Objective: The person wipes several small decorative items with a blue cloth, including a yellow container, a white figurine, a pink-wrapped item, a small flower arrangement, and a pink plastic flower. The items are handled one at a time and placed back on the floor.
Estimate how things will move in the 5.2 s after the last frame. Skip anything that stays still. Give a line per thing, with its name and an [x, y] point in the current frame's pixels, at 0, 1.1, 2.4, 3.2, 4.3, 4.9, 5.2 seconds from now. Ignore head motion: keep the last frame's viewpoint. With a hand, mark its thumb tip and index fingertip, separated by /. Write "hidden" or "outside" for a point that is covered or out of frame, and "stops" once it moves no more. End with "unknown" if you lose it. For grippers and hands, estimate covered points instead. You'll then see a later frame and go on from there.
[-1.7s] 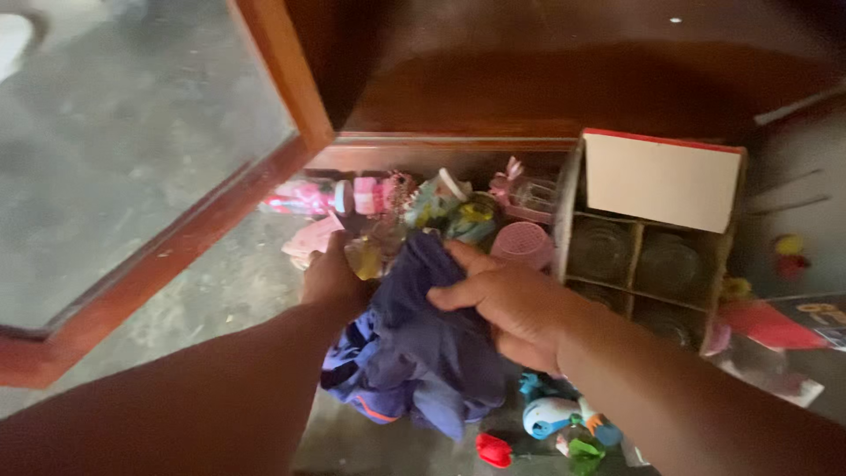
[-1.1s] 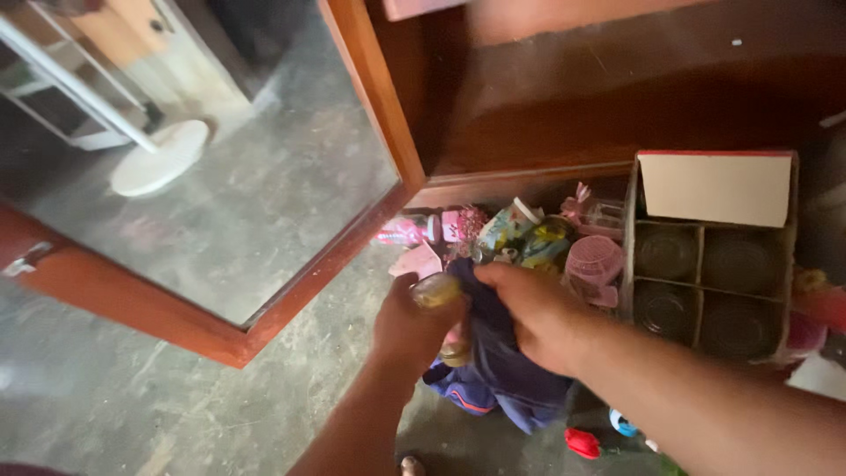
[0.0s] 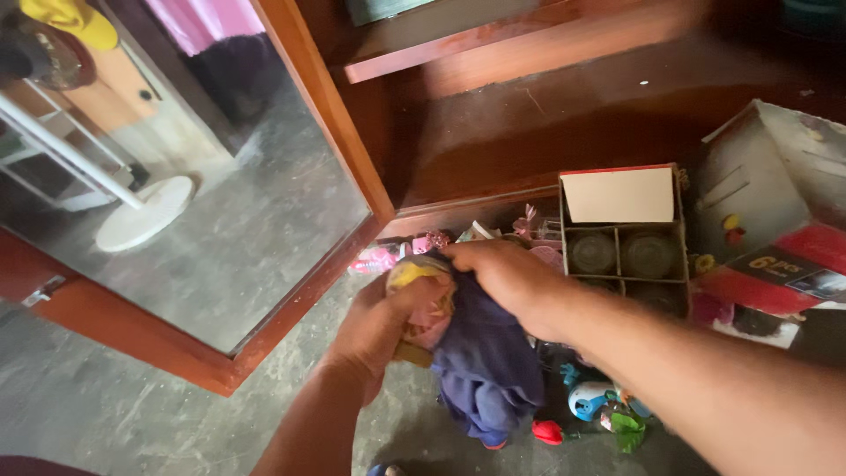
blue cloth: [485, 354] [497, 375] [493, 360] [440, 355] [447, 354] [468, 326] [483, 328]
clear yellow container with gold base: [420, 307] [428, 333] [435, 307] [354, 248] [362, 232] [389, 233] [386, 232]
left hand: [436, 278]/[435, 282] [400, 283]/[443, 299] [437, 238]/[451, 284] [350, 210]/[329, 249] [322, 188]/[370, 193] [356, 196]/[384, 221] [352, 195]/[384, 213]
right hand: [455, 256]/[435, 263] [438, 270]/[428, 257] [458, 226]/[434, 242] [405, 244]/[411, 235] [394, 236]/[401, 228] [422, 195]/[433, 189] [432, 201]/[444, 197]

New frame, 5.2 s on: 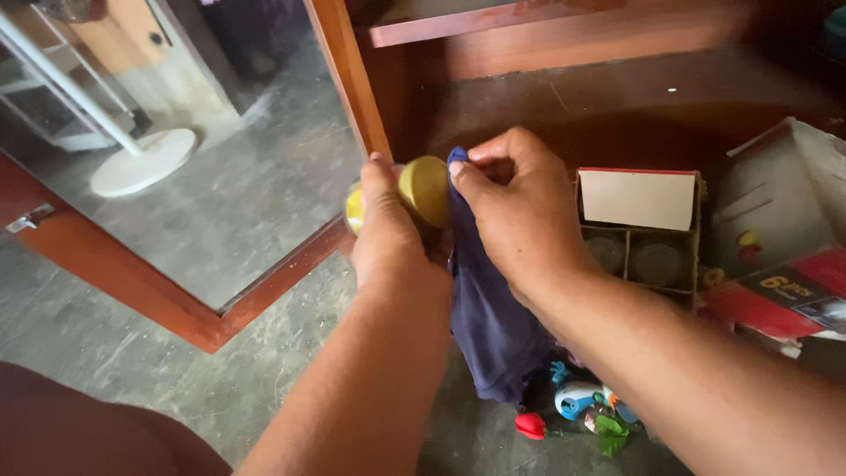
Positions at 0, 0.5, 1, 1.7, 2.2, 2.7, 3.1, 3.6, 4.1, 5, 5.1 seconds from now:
blue cloth: [492, 304] [474, 310] [468, 320] [493, 302] [490, 336] [483, 335] [472, 335] [473, 330] [468, 325] [475, 335] [475, 336]
clear yellow container with gold base: [403, 196] [383, 193] [370, 194] [440, 257] [420, 267] [306, 330] [340, 319] [347, 328] stops
white figurine: hidden hidden hidden hidden hidden [437, 279] [437, 279] [437, 279] [444, 272] [425, 323] [425, 326]
left hand: [374, 151]/[402, 177] [374, 148]/[359, 203] [377, 146]/[353, 205] [426, 170]/[457, 197] [459, 267]/[438, 239] [329, 323]/[278, 325] [365, 333]/[321, 309] [369, 340]/[321, 318] [452, 305]/[444, 271] [419, 337]/[418, 325] [420, 342]/[418, 331]
right hand: [457, 168]/[469, 166] [435, 166]/[450, 162] [419, 168]/[436, 163] [446, 162]/[446, 166] [436, 203]/[438, 212] [444, 244]/[442, 250] [439, 242]/[438, 252] [452, 240]/[449, 248] [458, 237]/[449, 253] [472, 271]/[457, 268] [476, 274]/[461, 263]

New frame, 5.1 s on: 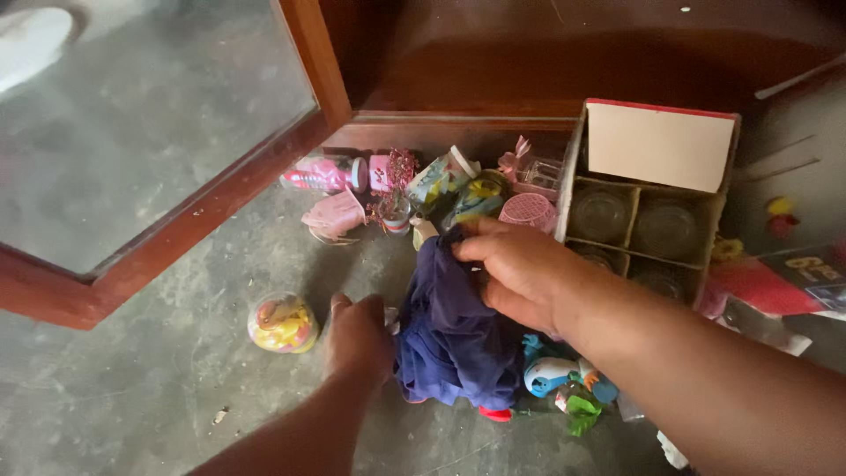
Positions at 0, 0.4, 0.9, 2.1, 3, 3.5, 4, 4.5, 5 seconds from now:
blue cloth: [456, 331] [460, 332] [435, 340] [488, 352] [430, 373] [456, 333] [453, 332] [483, 322] [462, 322]
white figurine: [391, 319] [395, 291] [369, 263] hidden hidden hidden [352, 62] hidden [393, 196]
left hand: [383, 325]/[381, 312] [386, 290]/[363, 267] [340, 185]/[365, 201] [270, 52]/[382, 126] [249, 110]/[303, 108] [216, 85]/[305, 54] [290, 57]/[371, 31] [458, 73]/[467, 74] [352, 65]/[379, 73]
right hand: [459, 251]/[439, 236] [450, 250]/[444, 228] [406, 199]/[400, 175] [477, 14]/[412, 66] [378, 126]/[305, 100] [437, 96]/[392, 134] [401, 114]/[403, 91] [512, 26]/[443, 51] [424, 132]/[393, 124]

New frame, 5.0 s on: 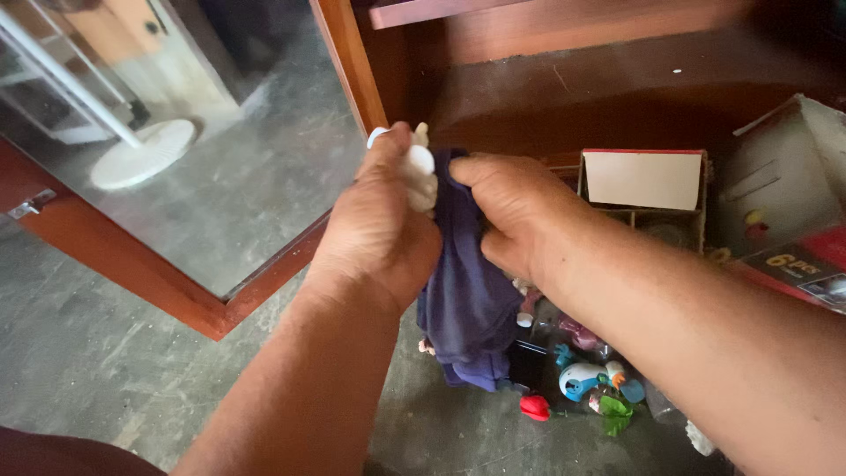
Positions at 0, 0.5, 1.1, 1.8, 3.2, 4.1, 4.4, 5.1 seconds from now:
blue cloth: [467, 278] [466, 281] [455, 250] [461, 261] [480, 255] [456, 245] [455, 267] [486, 291]
white figurine: [412, 165] [399, 134] [416, 158] hidden [392, 119] [394, 131] [403, 177] [307, 322]
left hand: [399, 130]/[412, 132] [365, 100]/[413, 107] [387, 125]/[422, 151] [376, 125]/[425, 146] [339, 107]/[375, 98] [330, 94]/[388, 110] [387, 140]/[390, 159] [295, 314]/[272, 324]
right hand: [438, 162]/[421, 159] [429, 141]/[405, 159] [430, 95]/[425, 115] [403, 145]/[409, 145] [476, 79]/[467, 107] [480, 99]/[447, 133] [442, 140]/[423, 157] [478, 183]/[466, 192]

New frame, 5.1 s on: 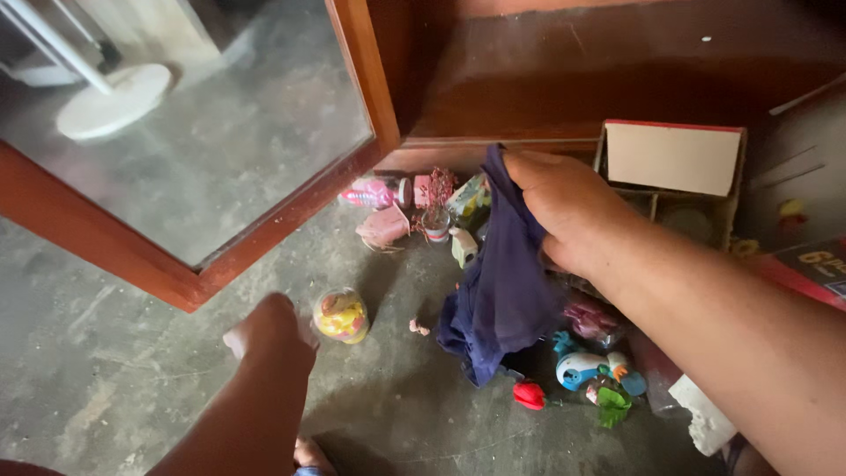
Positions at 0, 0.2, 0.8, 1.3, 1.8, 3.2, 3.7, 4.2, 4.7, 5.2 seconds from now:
blue cloth: [502, 284] [498, 284] [476, 280] [473, 291] [481, 282] [487, 268] [522, 299] [529, 296] [551, 277] [520, 297]
white figurine: [296, 308] [280, 330] [306, 347] [306, 349] [306, 351] [306, 351] [306, 351] [306, 351] hidden hidden
pink-wrapped item with ribbon: [383, 227] [383, 227] [383, 227] [383, 227] [383, 227] [417, 187] [445, 175] [458, 177] [481, 133] [447, 139]
left hand: [283, 297]/[257, 306] [297, 331]/[265, 328] [327, 346]/[297, 340] [317, 332]/[270, 318] [371, 265]/[357, 247] [401, 173]/[426, 178] [406, 97]/[462, 148] [411, 129]/[480, 182] [413, 75]/[500, 111] [380, 79]/[452, 95]
right hand: [501, 157]/[486, 169] [484, 168]/[467, 180] [464, 181]/[452, 194] [462, 228]/[460, 214] [469, 214]/[477, 203] [471, 168]/[458, 168] [455, 126]/[438, 152] [474, 132]/[441, 129] [525, 91]/[517, 100] [506, 78]/[483, 105]

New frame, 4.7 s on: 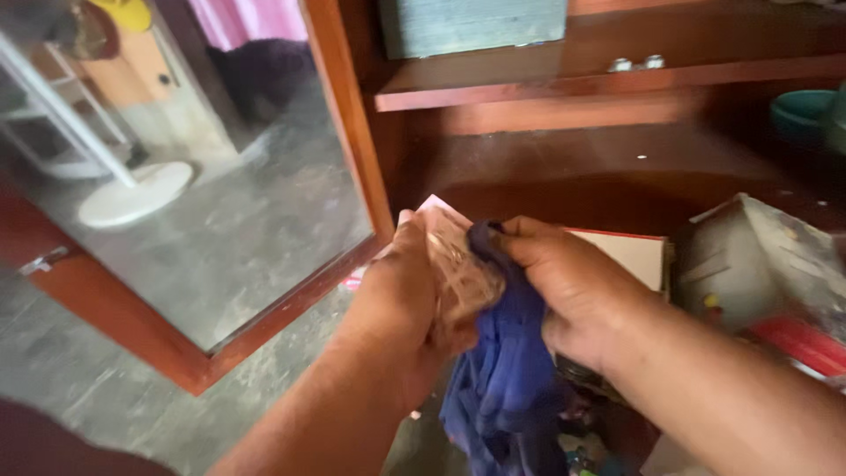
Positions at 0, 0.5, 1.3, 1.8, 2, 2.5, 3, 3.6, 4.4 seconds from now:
blue cloth: [505, 364] [483, 379] [481, 364] [472, 359] [469, 364] [477, 355] [483, 369] [498, 311] [495, 325]
pink-wrapped item with ribbon: [453, 264] [434, 261] [441, 273] [437, 274] [426, 280] [429, 279] [437, 287] [457, 287] [488, 284]
left hand: [410, 220]/[469, 241] [388, 222]/[436, 230] [431, 242]/[449, 237] [419, 255]/[443, 251] [410, 256]/[443, 248] [412, 259]/[432, 254] [432, 235]/[436, 253] [435, 245]/[464, 269] [464, 263]/[504, 293]
right hand: [484, 233]/[479, 238] [471, 227]/[456, 241] [454, 233]/[442, 229] [453, 222]/[445, 228] [442, 250]/[426, 239] [454, 237]/[436, 241] [464, 237]/[435, 247] [484, 296]/[476, 272] [496, 318]/[494, 292]

